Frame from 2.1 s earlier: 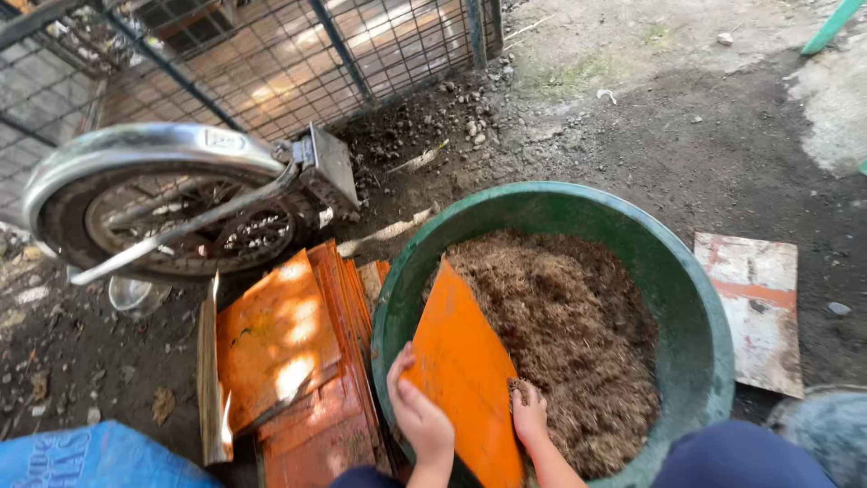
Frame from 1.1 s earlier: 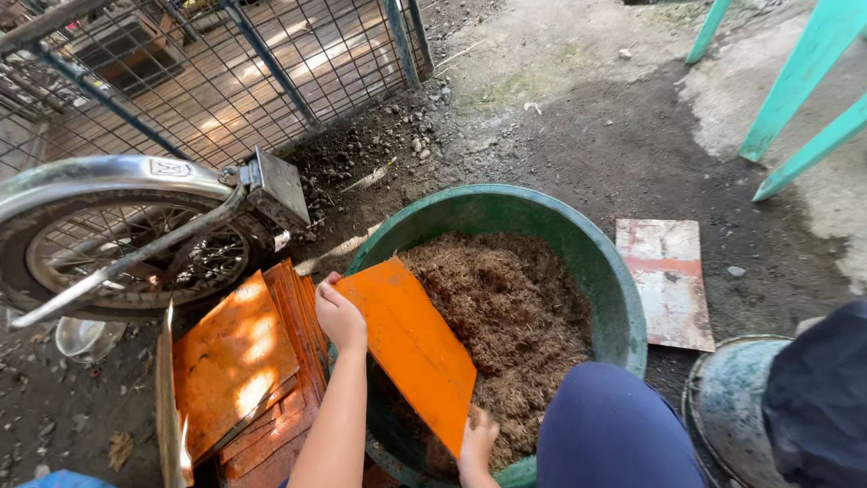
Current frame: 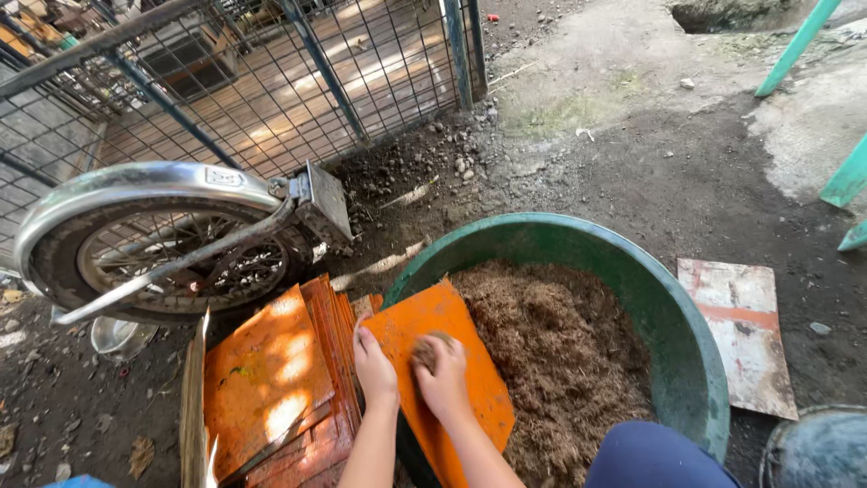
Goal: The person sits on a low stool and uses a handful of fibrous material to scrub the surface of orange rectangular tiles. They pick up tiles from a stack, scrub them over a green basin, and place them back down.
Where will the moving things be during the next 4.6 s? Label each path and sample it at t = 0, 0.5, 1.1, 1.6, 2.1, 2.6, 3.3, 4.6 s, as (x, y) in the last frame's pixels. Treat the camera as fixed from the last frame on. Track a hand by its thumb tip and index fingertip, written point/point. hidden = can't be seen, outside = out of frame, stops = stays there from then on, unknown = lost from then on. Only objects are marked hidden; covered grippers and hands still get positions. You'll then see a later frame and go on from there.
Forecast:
orange tile: (440, 380) (432, 368) (426, 366) (424, 375) (437, 375) (460, 377) (382, 349) (259, 310)
handful of brown fibers: (428, 351) (423, 315) (472, 355) (423, 285) (480, 355) (504, 397) hidden hidden
left hand: (361, 330)/(371, 315) (356, 335)/(372, 317) (352, 332)/(367, 313) (367, 339)/(375, 324) (383, 362)/(382, 342) (446, 399)/(432, 385) (315, 382)/(311, 367) (193, 364)/(188, 361)
right hand: (419, 355)/(425, 333) (412, 309)/(409, 299) (457, 352)/(454, 337) (417, 281)/(416, 270) (477, 342)/(478, 335) (502, 383)/(506, 372) (502, 334)/(505, 327) (521, 463)/(512, 449)

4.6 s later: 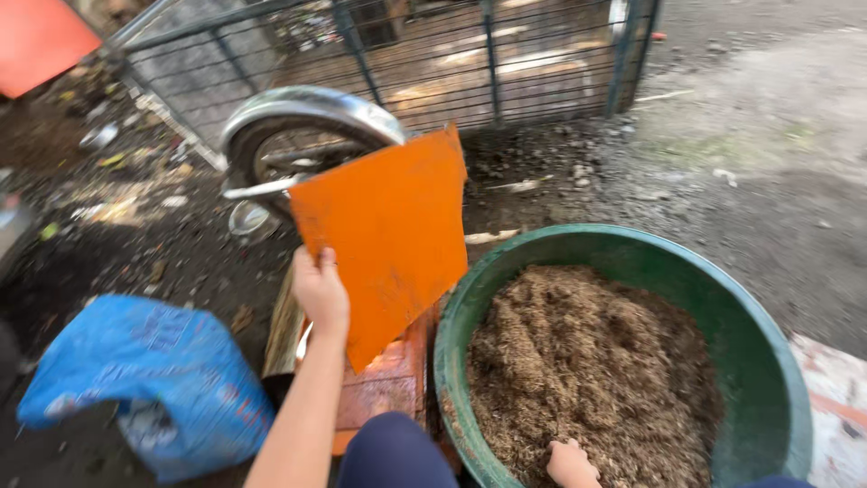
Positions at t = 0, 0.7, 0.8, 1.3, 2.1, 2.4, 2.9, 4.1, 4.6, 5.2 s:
orange tile: (386, 230) outside outside outside hidden hidden hidden hidden hidden hidden
orange tile: (354, 292) (354, 292) (354, 292) (354, 292) (354, 292) (354, 288) (358, 281) (454, 294) (464, 275) (491, 328)
left hand: (324, 255)/(321, 252) outside outside outside (412, 307)/(412, 315) (393, 307)/(410, 312) (388, 302)/(400, 296) (510, 318)/(519, 325) (447, 347)/(436, 357) (454, 384)/(439, 394)
right hand: (551, 461)/(545, 446) (561, 460)/(565, 440) (566, 464)/(570, 443) (572, 469)/(578, 447) (566, 369)/(565, 346) (561, 374)/(562, 352) (562, 373)/(562, 351) (612, 341)/(615, 334) (525, 464)/(518, 428) (537, 468)/(538, 448)

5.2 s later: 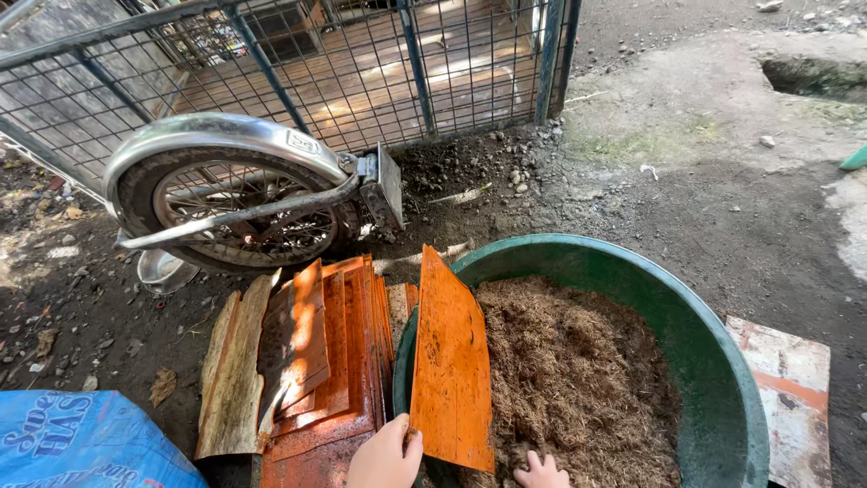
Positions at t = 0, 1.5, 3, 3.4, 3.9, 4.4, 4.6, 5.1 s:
orange tile: (451, 363) (445, 377) (466, 352) (459, 364) (457, 379) (457, 379) (462, 382) (467, 388)
handful of brown fibers: hidden (462, 356) (468, 399) (445, 365) (505, 439) (455, 406) (519, 427) (528, 439)
left hand: (419, 430)/(403, 443) (398, 459)/(391, 427) (418, 437)/(409, 410) (409, 428)/(408, 407) (411, 447)/(406, 427) (417, 452)/(405, 409) (420, 459)/(409, 415) (425, 439)/(420, 422)
right hand: outside/(512, 471) (455, 370)/(453, 356) (456, 405)/(461, 385) (441, 373)/(449, 352) (489, 436)/(499, 415) (457, 410)/(459, 381) (511, 429)/(515, 409) (525, 486)/(538, 446)

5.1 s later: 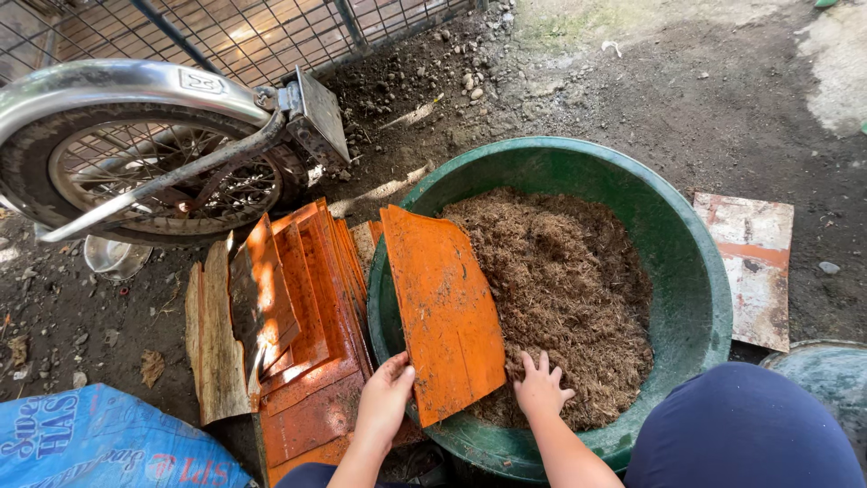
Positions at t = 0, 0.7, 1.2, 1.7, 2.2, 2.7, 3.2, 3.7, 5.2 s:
orange tile: (443, 312) (445, 316) (438, 317) (441, 315) (439, 317) (444, 320) (434, 318) (431, 314) (426, 304)
handful of brown fibers: (511, 345) (525, 356) (435, 311) (412, 274) (463, 231) (398, 232) (486, 320) (450, 239) hidden
left hand: (410, 366)/(404, 352) (404, 315)/(400, 323) (404, 320)/(379, 300) (409, 325)/(383, 302) (422, 333)/(393, 300) (420, 324)/(391, 294) (410, 316)/(378, 295) (421, 319)/(394, 298) (381, 304)/(375, 297)
right hand: (514, 386)/(522, 349) (513, 362)/(529, 339) (436, 302)/(444, 282) (396, 279)/(408, 254) (454, 231)/(456, 221) (396, 244)/(391, 223) (468, 320)/(483, 303) (438, 243)/(437, 228) (544, 411)/(535, 379)

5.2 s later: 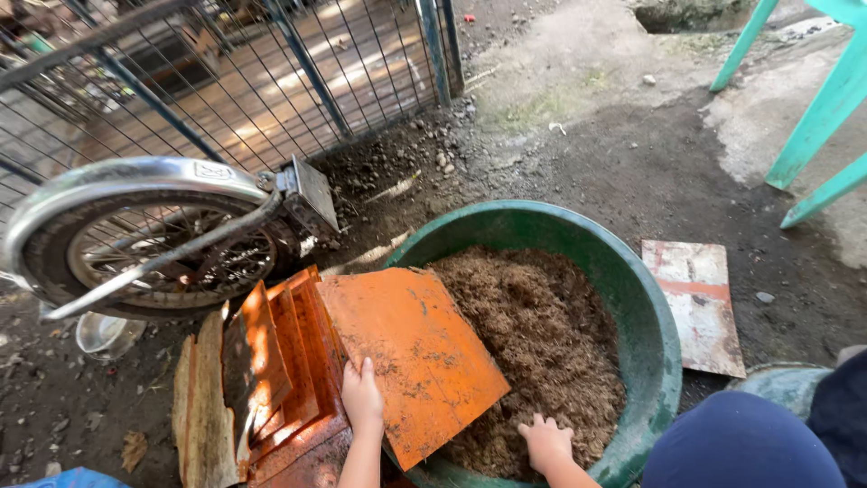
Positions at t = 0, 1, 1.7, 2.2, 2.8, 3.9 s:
orange tile: (410, 357) (402, 339) (407, 354) (400, 350) (403, 348) (416, 345)
left hand: (367, 358)/(362, 353) (373, 381)/(366, 371) (369, 380)/(368, 376) (379, 371)/(373, 370) (382, 371)/(371, 368) (392, 367)/(377, 364)
right hand: (532, 458)/(521, 426) (445, 303)/(450, 286) (509, 408)/(522, 371) (522, 467)/(513, 409) (529, 460)/(513, 419) (537, 455)/(517, 428)

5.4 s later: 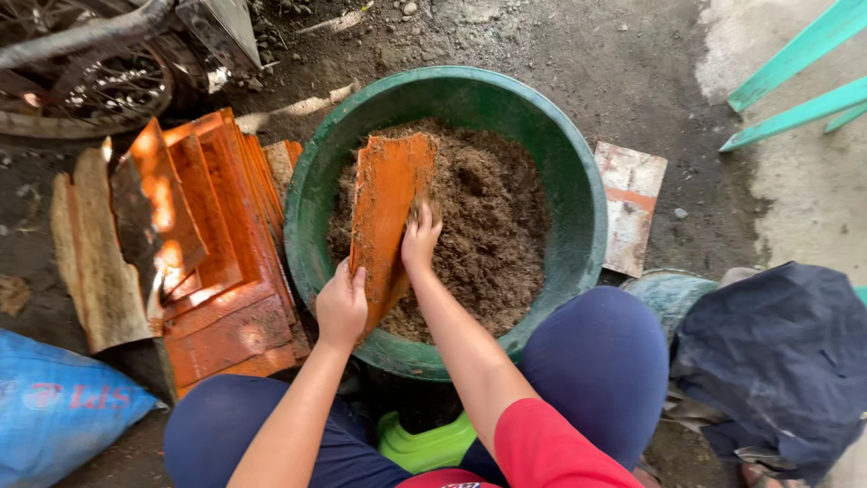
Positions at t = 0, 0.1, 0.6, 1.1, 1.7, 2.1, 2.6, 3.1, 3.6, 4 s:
orange tile: (387, 217) (397, 215) (397, 233) (389, 223) (387, 211) (384, 206) (374, 195) (369, 211) (374, 203) (372, 220)
handful of brown fibers: (421, 210) (426, 239) (451, 165) (416, 275) (429, 312) (417, 272) (370, 229) (390, 272) (390, 255) (410, 285)
left hand: (362, 271)/(356, 259) (366, 270)/(362, 257) (364, 290)/(359, 275) (354, 284)/(347, 271) (360, 265)/(352, 253) (349, 250)/(353, 240) (342, 244)/(350, 237) (334, 241)/(338, 236) (344, 244)/(342, 239) (340, 246)/(340, 243)
right hand: (414, 208)/(428, 188) (420, 227)/(433, 211) (448, 159)/(462, 148) (412, 261)/(427, 251) (413, 340)/(413, 314) (404, 278)/(411, 263) (362, 251)/(361, 230) (374, 279)/(384, 258) (382, 262)/(390, 241) (402, 281)/(407, 258)

